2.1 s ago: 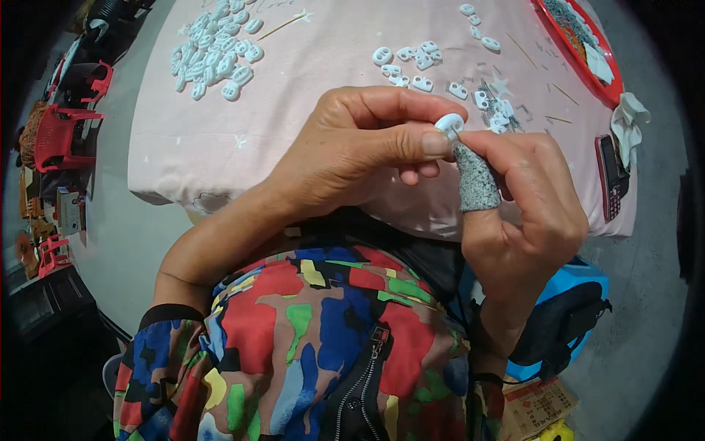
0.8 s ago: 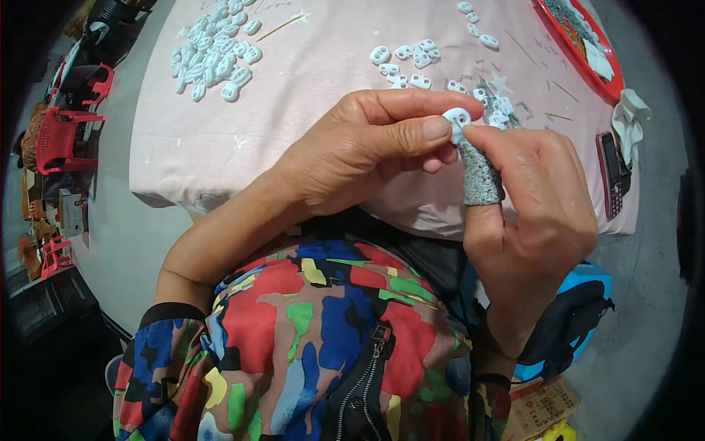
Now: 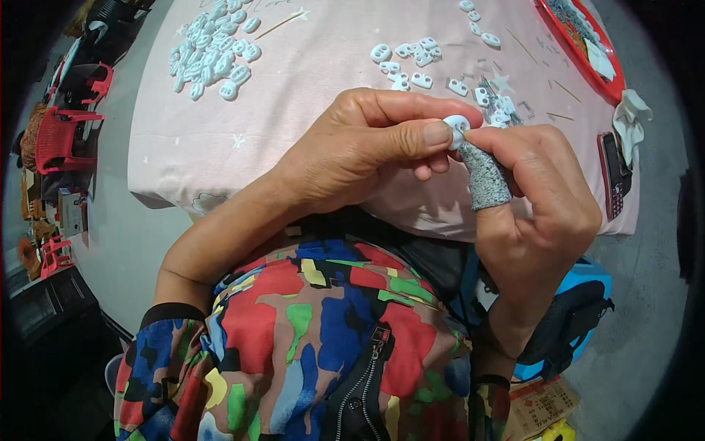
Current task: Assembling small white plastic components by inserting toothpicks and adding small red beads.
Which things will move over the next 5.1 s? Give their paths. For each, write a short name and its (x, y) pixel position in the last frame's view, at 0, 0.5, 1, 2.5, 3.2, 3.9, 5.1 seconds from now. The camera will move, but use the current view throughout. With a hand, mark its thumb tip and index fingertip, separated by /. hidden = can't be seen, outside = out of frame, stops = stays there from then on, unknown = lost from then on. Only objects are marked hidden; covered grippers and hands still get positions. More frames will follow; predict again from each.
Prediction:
white oval cord lock: (456, 130) (459, 127) (462, 122) (474, 124) (471, 117) (472, 128) (467, 119)
thin pointed pick: (462, 136) (489, 134) (485, 119) (492, 122) (489, 108) (506, 104) (492, 112)
left hand: (444, 127)/(469, 118) (438, 113)/(472, 113) (450, 132)/(465, 104) (464, 141)/(477, 106) (454, 138)/(472, 88) (455, 142)/(470, 98) (454, 123)/(472, 101)
right hand: (499, 160)/(487, 135) (524, 186)/(515, 141) (491, 152)/(494, 123) (487, 152)/(487, 130) (491, 139)/(479, 119) (505, 132)/(498, 105) (494, 129)/(479, 112)

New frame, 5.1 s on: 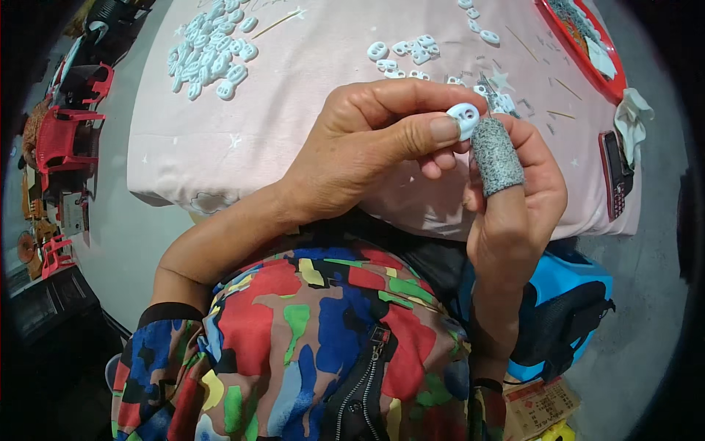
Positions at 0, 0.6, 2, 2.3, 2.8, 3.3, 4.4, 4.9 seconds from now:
white oval cord lock: (464, 119) (452, 129) (448, 125) (450, 122) (449, 122) (449, 133) (455, 127) (452, 149)
thin pointed pick: (489, 111) (465, 135) (453, 141) (455, 134) (455, 130) (454, 140) (459, 135) (458, 157)
left hand: (449, 123)/(469, 101) (437, 121)/(467, 115) (437, 140)/(459, 117) (435, 131)/(458, 107) (434, 130)/(457, 105) (436, 126)/(460, 121) (437, 118)/(465, 115) (445, 149)/(465, 143)
right hand: (491, 129)/(476, 112) (484, 173)/(487, 140) (474, 165)/(468, 139) (482, 169)/(473, 138) (480, 168)/(473, 138) (484, 173)/(473, 142) (471, 156)/(478, 117) (459, 171)/(461, 124)

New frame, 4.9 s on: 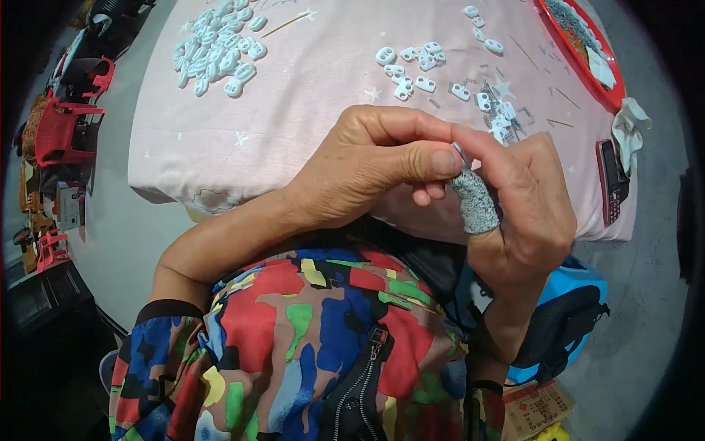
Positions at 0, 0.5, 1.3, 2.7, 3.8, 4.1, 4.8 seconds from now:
thin pointed pick: (465, 161) (465, 158) (463, 161) (480, 139) (483, 153) (478, 155) (464, 160)
left hand: (453, 153)/(471, 148) (443, 147)/(466, 152) (437, 143)/(469, 154) (441, 181)/(461, 129) (431, 164)/(448, 134) (431, 155)/(447, 128) (438, 164)/(449, 129)
right hand: (465, 175)/(469, 130) (457, 179)/(467, 133) (468, 179)/(466, 136) (482, 162)/(469, 145) (485, 178)/(469, 153) (503, 203)/(493, 153) (487, 194)/(484, 162)

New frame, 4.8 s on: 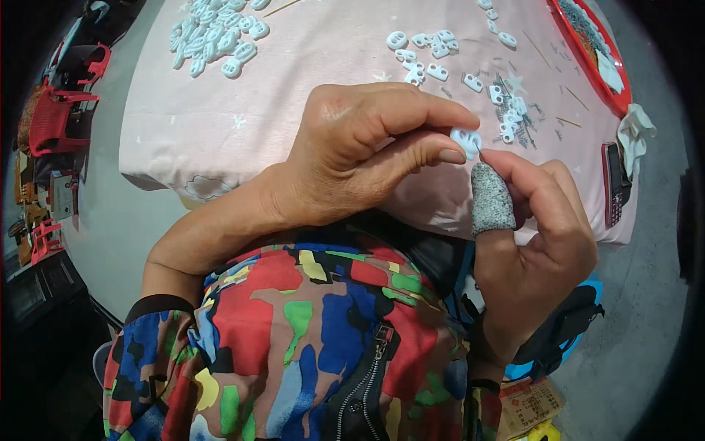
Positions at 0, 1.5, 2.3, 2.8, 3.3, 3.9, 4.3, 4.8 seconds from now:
white oval cord lock: (466, 142) (459, 137) (458, 125) (460, 131) (461, 131) (456, 127) stops
thin pointed pick: (478, 153) (470, 146) (477, 138) (477, 134) (477, 140) (471, 136) stops
left hand: (451, 156)/(464, 120) (445, 147)/(463, 114) (443, 132)/(458, 105) (446, 138)/(460, 113) (446, 139)/(458, 111) (445, 136)/(455, 110) stops
right hand: (500, 190)/(499, 156) (502, 192)/(485, 145) (505, 185)/(500, 153) (497, 169)/(494, 145) (500, 170)/(496, 149) (502, 170)/(492, 140) (505, 182)/(490, 142) (497, 172)/(490, 144)

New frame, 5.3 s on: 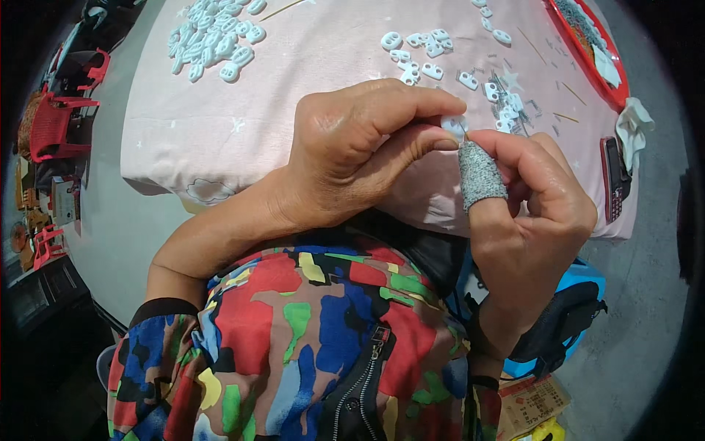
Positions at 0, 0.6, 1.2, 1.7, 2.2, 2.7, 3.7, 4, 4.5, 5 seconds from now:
left hand: (439, 139)/(454, 102) (439, 131)/(451, 100) (438, 122)/(451, 95) (438, 122)/(452, 98) (438, 126)/(453, 102) (436, 123)/(451, 99) (436, 123)/(455, 99) (438, 128)/(454, 104) (439, 126)/(451, 98) (442, 134)/(453, 100)
right hand: (488, 161)/(484, 142) (482, 158)/(481, 142) (503, 175)/(497, 145) (493, 162)/(493, 142) (492, 153)/(489, 140) (486, 153)/(481, 138) (491, 160)/(484, 146) (491, 157)/(484, 144) (487, 163)/(485, 145) (481, 156)/(480, 142)

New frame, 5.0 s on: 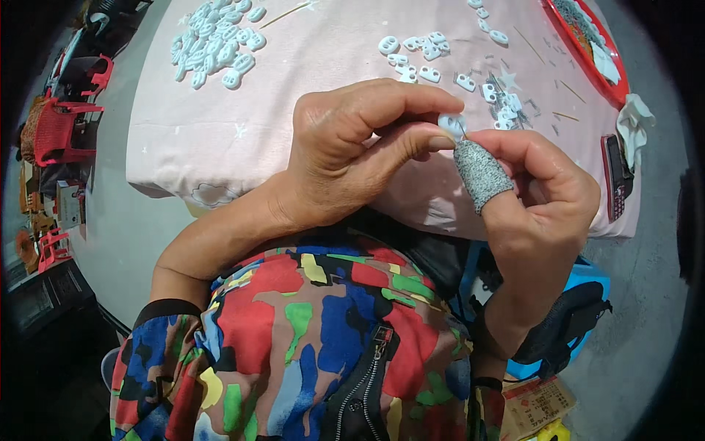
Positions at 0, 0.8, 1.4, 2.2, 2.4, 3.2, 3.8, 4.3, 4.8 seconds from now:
white oval cord lock: (451, 126) (449, 128) (458, 128) (465, 127) (459, 121) (223, 60) hidden hidden hidden
thin pointed pick: (464, 133) (458, 135) (486, 114) (485, 110) (477, 106) hidden hidden hidden hidden
left hand: (440, 137)/(450, 103) (438, 141)/(449, 110) (439, 137)/(461, 108) (446, 133)/(449, 137) (443, 122)/(447, 132) (215, 52)/(217, 54) (238, 60)/(242, 39) (240, 79)/(244, 61) (264, 82)/(267, 55)
right hand: (479, 158)/(478, 144) (479, 163)/(477, 148) (490, 146)/(491, 127) (489, 136)/(486, 123) (482, 135)/(480, 121) (494, 100)/(489, 91) (512, 102)/(514, 85) (511, 99)/(513, 86) (510, 109)/(510, 90)

